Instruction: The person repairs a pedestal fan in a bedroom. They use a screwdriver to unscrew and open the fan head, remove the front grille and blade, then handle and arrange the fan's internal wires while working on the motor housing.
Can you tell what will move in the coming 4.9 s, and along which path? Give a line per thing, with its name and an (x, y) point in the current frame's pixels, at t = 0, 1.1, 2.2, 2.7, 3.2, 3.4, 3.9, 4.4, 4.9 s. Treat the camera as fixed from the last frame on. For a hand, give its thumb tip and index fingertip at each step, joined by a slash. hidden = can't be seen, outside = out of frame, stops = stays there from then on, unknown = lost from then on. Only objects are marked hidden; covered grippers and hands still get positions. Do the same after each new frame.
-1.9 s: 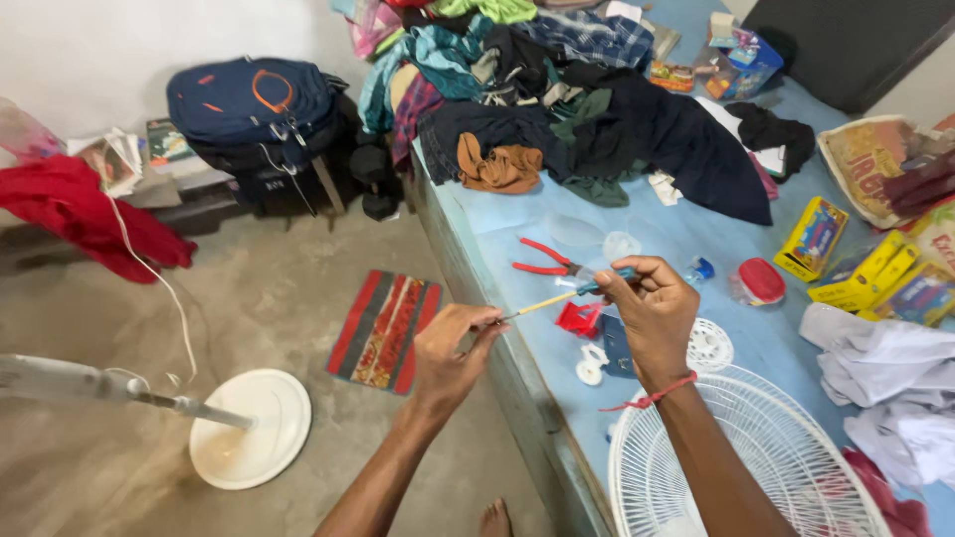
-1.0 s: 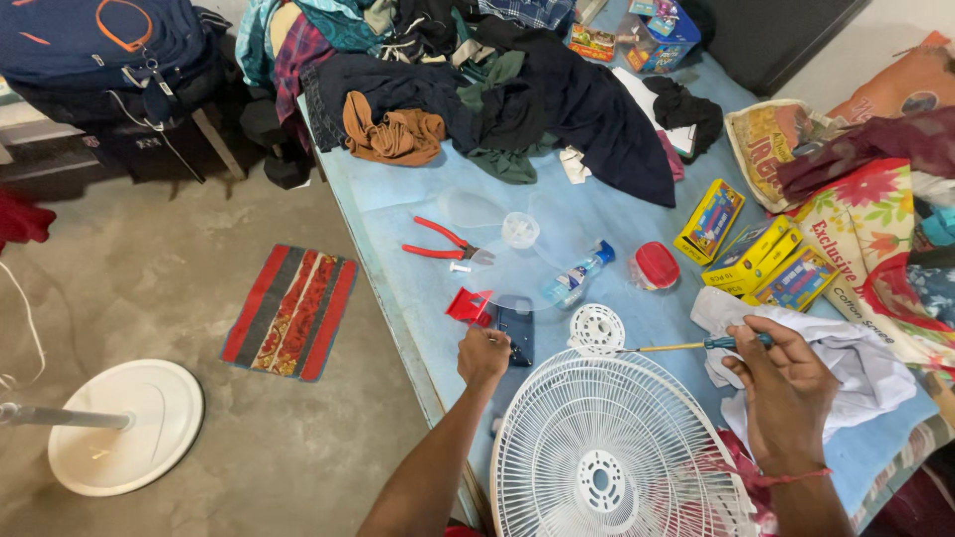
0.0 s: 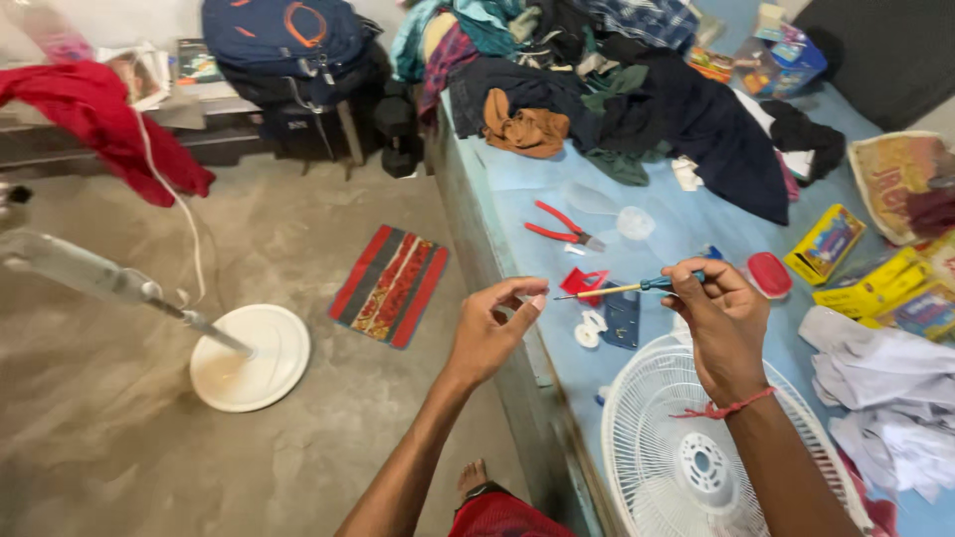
blue-handled screwdriver with yellow shaft: (639, 286) (214, 372) (156, 205) (131, 183) (119, 177) (108, 179) (103, 178) (98, 173) (54, 158)
left hand: (539, 305)/(542, 291) (80, 391)/(99, 386) outside (107, 234)/(64, 180) (89, 212)/(58, 180) stops
right hand: (683, 272)/(679, 269) (217, 379)/(215, 371) (155, 207)/(158, 201) (130, 186)/(134, 179) (116, 181)/(122, 175) (104, 181)/(111, 174) (98, 181)/(104, 173) (92, 175)/(98, 170) (51, 163)/(52, 151)

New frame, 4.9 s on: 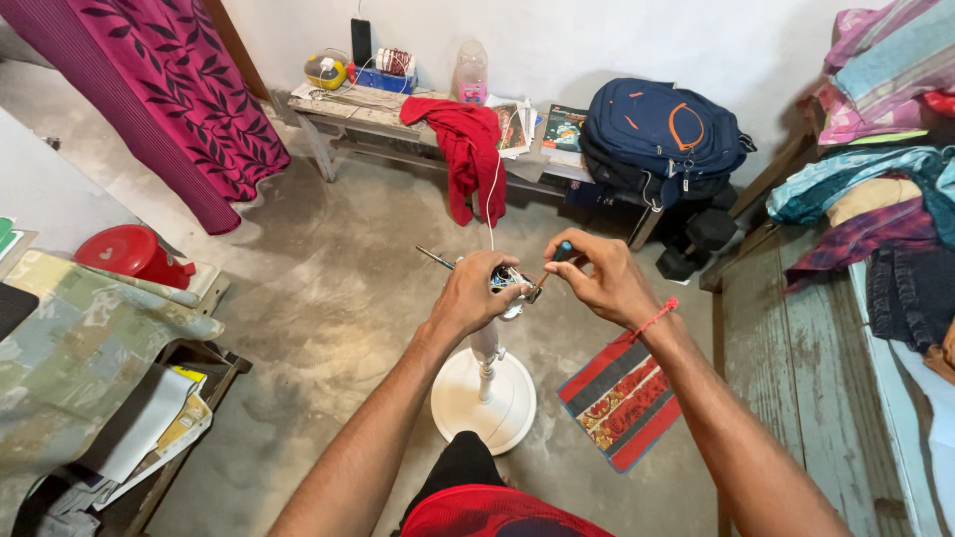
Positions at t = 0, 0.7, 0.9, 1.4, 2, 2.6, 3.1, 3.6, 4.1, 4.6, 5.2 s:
right hand: (550, 267)/(552, 255) (549, 254)/(551, 225) (555, 249)/(553, 228) (545, 250)/(550, 235) (547, 252)/(545, 231) (544, 249)/(545, 227) (554, 248)/(556, 228) (556, 252)/(549, 234) (559, 248)/(560, 222) (548, 255)/(553, 234) (551, 254)/(547, 234)

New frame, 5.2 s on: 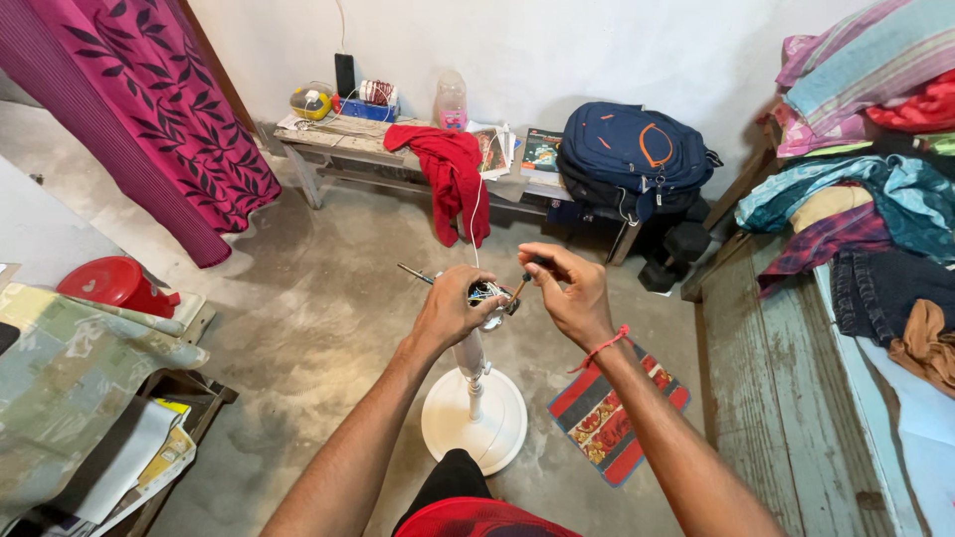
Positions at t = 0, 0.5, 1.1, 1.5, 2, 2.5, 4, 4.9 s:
blue-handled screwdriver with yellow shaft: (527, 276) (529, 276) (526, 272) (526, 274) (536, 275) (525, 270) (577, 268) (528, 314)
right hand: (529, 265)/(524, 246) (528, 258)/(516, 246) (527, 263)/(529, 242) (523, 262)/(525, 247) (530, 263)/(532, 244) (525, 259)/(530, 244) (565, 266)/(560, 245) (510, 313)/(517, 308)

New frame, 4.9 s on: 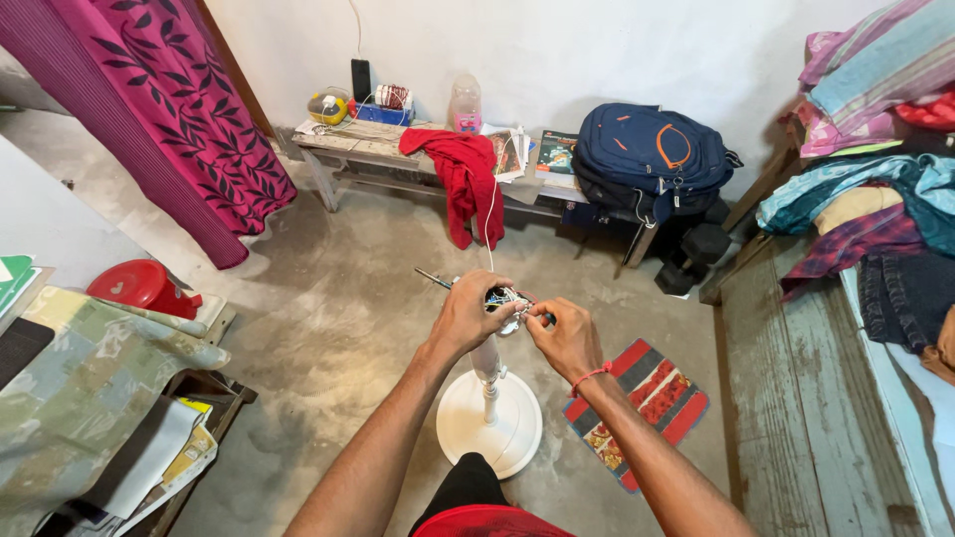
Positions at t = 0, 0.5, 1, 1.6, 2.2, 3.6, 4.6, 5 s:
blue-handled screwdriver with yellow shaft: (545, 318) (551, 319) (549, 322) (546, 325) (549, 321) (580, 286) (562, 287) (559, 290)
right hand: (527, 317)/(533, 312) (527, 314)/(534, 319) (527, 317)/(534, 315) (530, 321)/(530, 310) (530, 318)/(534, 311) (593, 256)/(590, 278) (562, 279)/(571, 250) (559, 284)/(572, 271)

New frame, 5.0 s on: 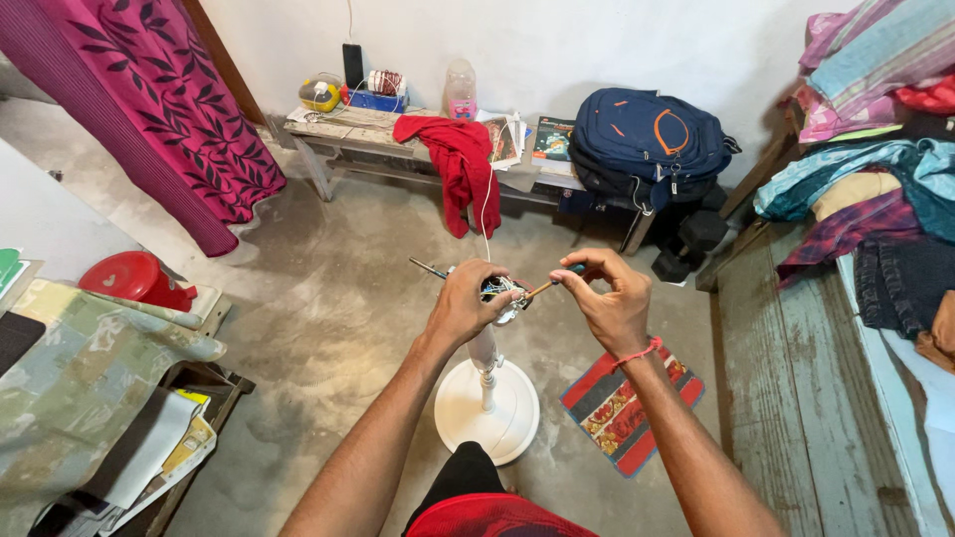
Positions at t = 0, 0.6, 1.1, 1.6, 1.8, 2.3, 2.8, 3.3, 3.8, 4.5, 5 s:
blue-handled screwdriver with yellow shaft: (555, 279) (559, 280) (558, 278) (550, 272) (548, 272) (552, 271) (551, 271) (555, 309) (546, 308) stops
right hand: (555, 273)/(568, 260) (561, 271)/(573, 260) (560, 273)/(568, 257) (552, 269)/(555, 240) (551, 270)/(561, 245) (558, 265)/(558, 242) (562, 265)/(558, 235) (535, 313)/(537, 302) (525, 303)/(532, 304) stops

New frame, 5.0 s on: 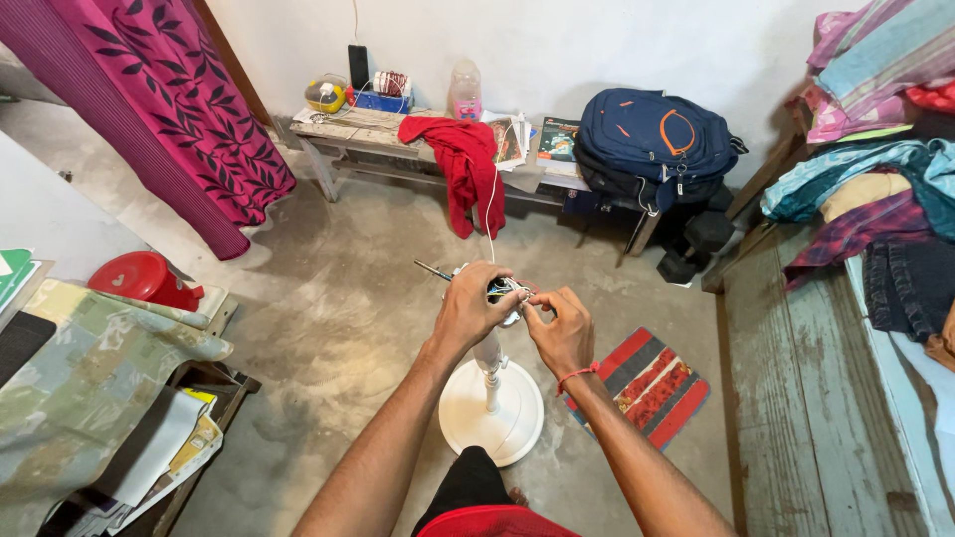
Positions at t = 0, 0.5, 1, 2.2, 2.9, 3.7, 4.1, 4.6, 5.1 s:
blue-handled screwdriver with yellow shaft: (546, 309) (553, 311) (553, 309) (555, 307) (570, 343) (577, 351) (679, 373) (768, 486) outside
small metal screw: hidden hidden hidden hidden hidden (544, 296) (618, 347) (695, 441) outside
left hand: (524, 296)/(509, 273) (524, 294)/(509, 273) (525, 295)/(511, 271) (524, 296)/(510, 272) (525, 301)/(511, 273) (519, 307)/(506, 253) (611, 368)/(609, 344) (687, 460)/(694, 438) outside
right hand: (527, 308)/(535, 302) (526, 301)/(541, 298) (527, 302)/(537, 306) (526, 303)/(536, 301) (548, 296)/(536, 292) (559, 299)/(547, 296) (625, 354)/(622, 347) (697, 452)/(693, 440) outside

